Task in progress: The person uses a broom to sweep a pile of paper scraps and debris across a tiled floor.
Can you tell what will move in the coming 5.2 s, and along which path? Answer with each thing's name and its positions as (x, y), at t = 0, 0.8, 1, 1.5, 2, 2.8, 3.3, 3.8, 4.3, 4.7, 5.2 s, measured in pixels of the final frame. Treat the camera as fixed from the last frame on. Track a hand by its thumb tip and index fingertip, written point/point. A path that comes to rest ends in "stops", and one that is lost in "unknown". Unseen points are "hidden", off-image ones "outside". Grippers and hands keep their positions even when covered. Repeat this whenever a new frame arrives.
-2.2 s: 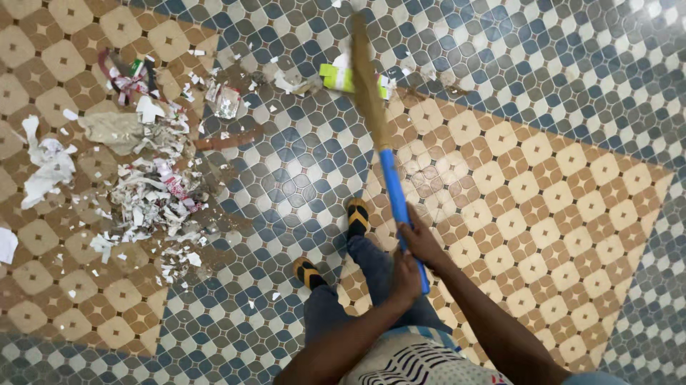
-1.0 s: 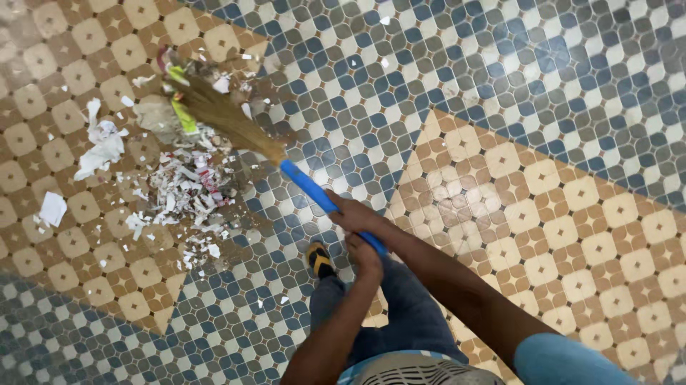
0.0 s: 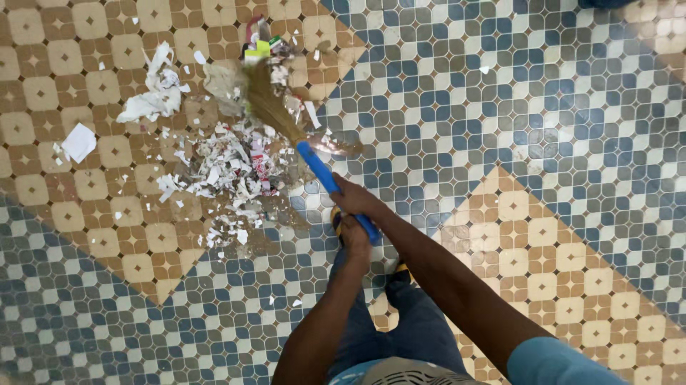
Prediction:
grass broom with blue handle: (301, 144) (481, 128) (402, 90) (361, 93) (328, 192) (280, 151) (283, 161) (235, 115) (275, 100) (165, 25) (231, 152)
pile of paper scraps and debris: (230, 166) (230, 166) (230, 166) (230, 166) (230, 166) (207, 180) (200, 183) (189, 179) (194, 161) (187, 158) (214, 180)
lime green wrapper: (256, 59) (256, 59) (256, 59) (256, 59) (256, 59) outside outside stops
crumpled beige paper: (224, 83) (224, 83) (224, 83) (224, 83) (224, 83) (87, 41) (98, 37) (98, 37) (98, 37) (98, 37) hidden
reddish brown strip: (334, 147) (334, 147) (334, 147) (334, 147) (305, 139) hidden hidden hidden hidden hidden hidden
left hand: (353, 211)/(363, 210) (466, 168)/(471, 184) (426, 136)/(437, 140) (415, 190)/(413, 185) (353, 234)/(369, 238) (341, 223)/(347, 219) (311, 189)/(325, 189) (308, 185)/(318, 181) (316, 132)/(327, 129) (259, 63)/(273, 56) (333, 126)/(339, 108)
right hand: (336, 196)/(339, 173) (463, 158)/(465, 160) (418, 130)/(418, 117) (403, 162)/(399, 139) (347, 223)/(354, 219) (319, 206)/(322, 182) (298, 184)/(307, 181) (287, 167)/(286, 145) (294, 126)/(299, 124) (225, 53)/(221, 37) (304, 132)/(276, 124)

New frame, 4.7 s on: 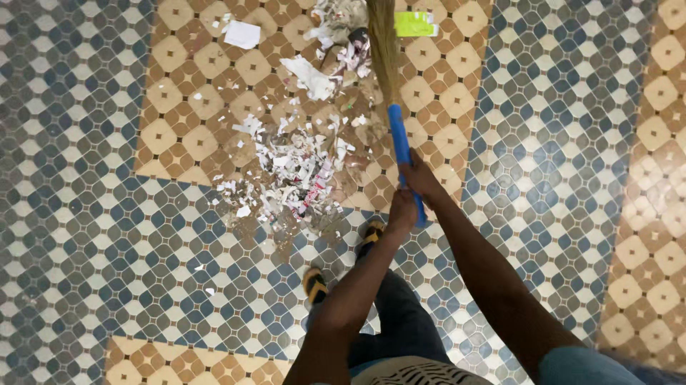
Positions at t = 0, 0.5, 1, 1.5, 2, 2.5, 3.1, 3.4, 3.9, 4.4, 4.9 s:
grass broom with blue handle: (393, 106) (329, 212) (373, 287) (418, 138) (346, 263) (383, 128) (352, 228) (343, 245) (346, 126) (298, 301) (292, 178)
pile of paper scraps and debris: (298, 166) (292, 193) (292, 193) (296, 189) (296, 181) (317, 111) (330, 53) (330, 53) (321, 60) (304, 78) (296, 86)
left hand: (407, 185)/(418, 191) (397, 278)/(413, 274) (421, 300)/(431, 291) (471, 194)/(473, 194) (427, 286)/(438, 275) (429, 171)/(430, 173) (436, 262)/(438, 260) (401, 252)/(409, 246) (398, 204)/(395, 203) (368, 303)/(377, 290) (346, 212)/(347, 213)
right hand: (401, 164)/(409, 149) (381, 266)/(373, 237) (406, 305)/(405, 302) (444, 182)/(442, 175) (406, 279)/(391, 259) (409, 162)/(407, 159) (414, 256)/(401, 235) (377, 256)/(370, 244) (375, 183)/(372, 171) (353, 301)/(340, 286) (320, 208)/(319, 204)

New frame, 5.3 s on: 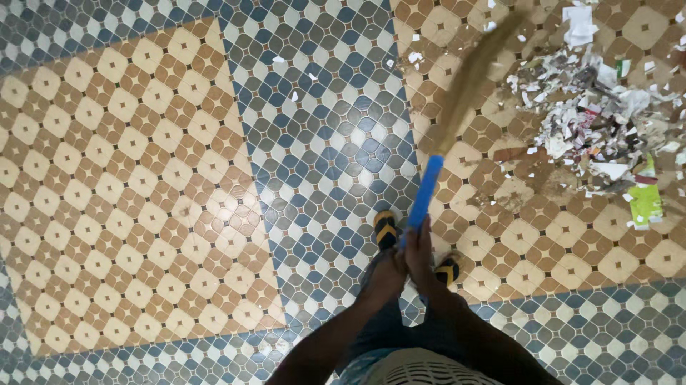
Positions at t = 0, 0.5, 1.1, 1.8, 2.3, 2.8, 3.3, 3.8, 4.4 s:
grass broom with blue handle: (437, 156) (327, 149) (428, 123) (336, 123) (380, 86) (327, 61) (475, 38) (375, 25) outside
left hand: (403, 266)/(404, 254) (349, 205)/(357, 207) (400, 231)/(399, 218) (358, 176)/(365, 180) (360, 177)/(366, 178) (350, 117)/(357, 121) (407, 128)/(409, 125) (391, 89)/(403, 105) (468, 24)/(465, 44)
right hand: (410, 229)/(424, 214) (335, 185)/(340, 176) (408, 193)/(417, 181) (339, 160)/(345, 153) (362, 147)/(375, 134) (334, 101)/(340, 91) (422, 97)/(436, 92) (378, 72)/(386, 62) (485, 2)/(497, 6)

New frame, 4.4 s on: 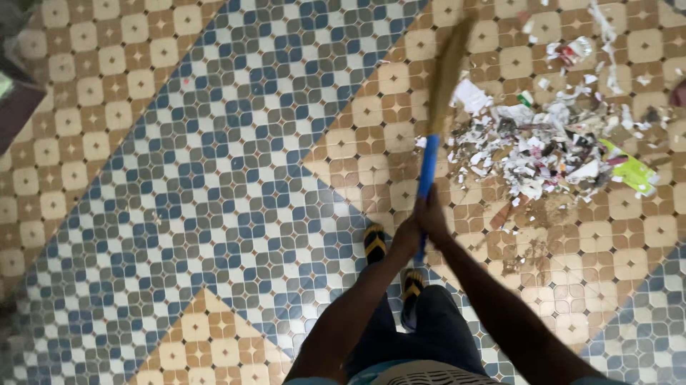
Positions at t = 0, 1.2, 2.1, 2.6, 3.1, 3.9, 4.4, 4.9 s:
grass broom with blue handle: (433, 137) (534, 124) (520, 94) (487, 108) (407, 181) (454, 105) (417, 69) outside
pile of paper scraps and debris: (536, 148) (536, 148) (568, 128) (589, 61) (568, 16) (568, 16) (568, 16) (581, 20)
square white paper piece: (471, 96) (471, 96) (471, 96) (471, 96) (471, 96) (471, 96) (471, 96) outside
left hand: (420, 218)/(426, 224) (474, 203)/(471, 200) (459, 132)/(462, 128) (409, 147)/(402, 149) (355, 174)/(345, 180) (362, 106)/(354, 117) (366, 61)/(349, 73) (405, 4)/(401, 26)
right hand: (418, 195)/(427, 186) (494, 181)/(511, 176) (478, 107)/(483, 113) (435, 120)/(451, 133) (371, 166)/(372, 173) (390, 92)/(405, 113) (380, 54)/(389, 73) outside/(452, 12)

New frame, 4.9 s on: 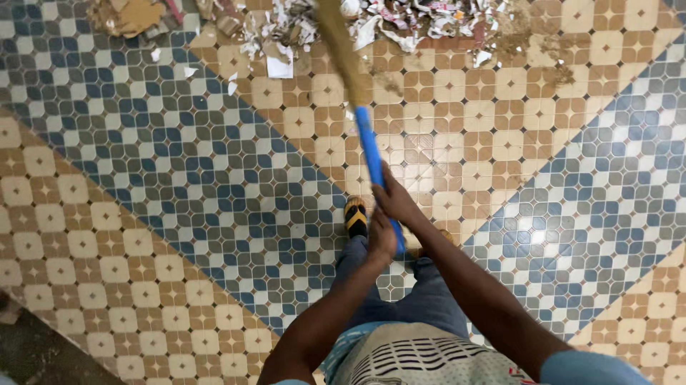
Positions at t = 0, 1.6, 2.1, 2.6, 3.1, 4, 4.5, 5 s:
grass broom with blue handle: (360, 108) (367, 121) (379, 7) (428, 96) outside (306, 27) outside (292, 55)
pile of paper scraps and debris: (386, 21) outside outside outside outside outside outside outside
left hand: (379, 210)/(385, 208) (372, 175)/(377, 181) (410, 131)/(408, 136) (417, 144)/(421, 155) (313, 17)/(331, 28) (313, 83)/(328, 97) (316, 47)/(324, 59) (306, 111)/(318, 126)
right hand: (374, 187)/(385, 162) (364, 165)/(367, 155) (400, 97)/(409, 68) (416, 126)/(419, 128) outside (306, 65)/(313, 56) (304, 6)/outside (292, 91)/(298, 83)

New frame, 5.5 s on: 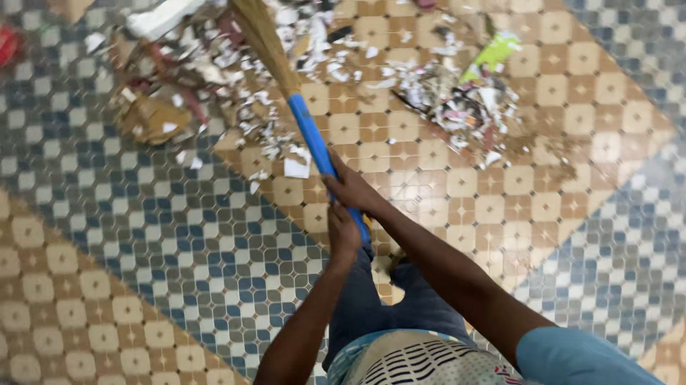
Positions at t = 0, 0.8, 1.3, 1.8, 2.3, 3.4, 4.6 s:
grass broom with blue handle: (295, 96) (442, 148) (449, 98) (529, 193) (494, 105) (517, 97) (568, 56)
pile of paper scraps and debris: (359, 75) (375, 60) (352, 23) (339, 23) (387, 6) outside outside
lime green wrapper: (491, 57) (491, 57) (512, 41) (523, 40) (577, 32) (572, 23) outside
left hand: (339, 203)/(344, 196) (433, 204)/(437, 216) (467, 209)/(467, 205) (517, 238)/(516, 250) (505, 209)/(512, 209) (516, 189)/(518, 188) (576, 164)/(567, 168)
right hand: (326, 179)/(333, 150) (435, 188)/(439, 180) (463, 182)/(470, 153) (513, 222)/(512, 221) (507, 182)/(508, 157) (527, 160)/(529, 144) (591, 133)/(586, 112)

